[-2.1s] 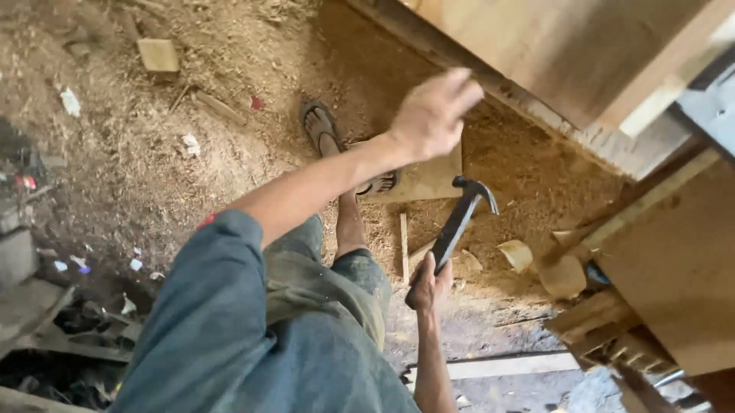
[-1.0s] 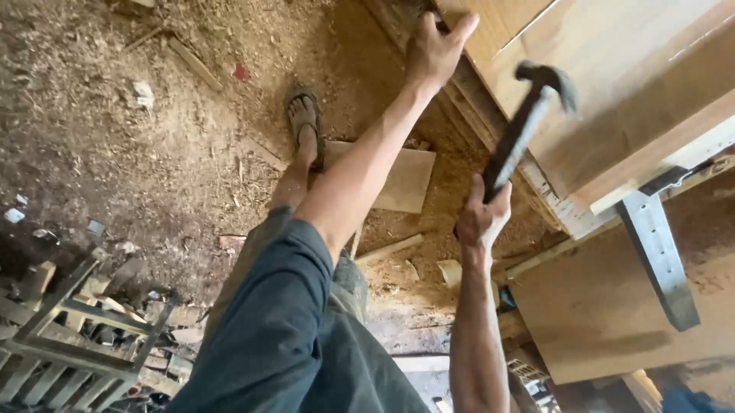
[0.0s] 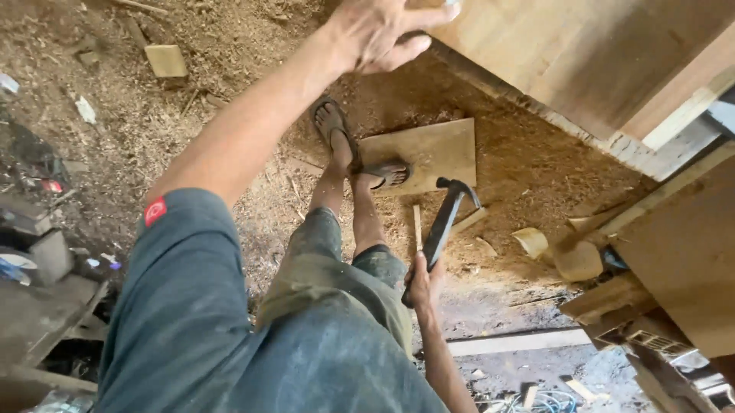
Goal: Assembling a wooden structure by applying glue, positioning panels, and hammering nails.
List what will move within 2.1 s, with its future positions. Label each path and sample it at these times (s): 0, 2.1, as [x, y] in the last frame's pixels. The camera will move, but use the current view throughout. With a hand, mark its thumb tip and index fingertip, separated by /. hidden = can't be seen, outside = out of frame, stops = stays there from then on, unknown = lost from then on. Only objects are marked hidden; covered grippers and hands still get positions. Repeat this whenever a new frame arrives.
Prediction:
claw hammer with dark handle: [442, 227] [657, 13]
right hand: [420, 254]/[418, 258] [630, 42]/[642, 46]

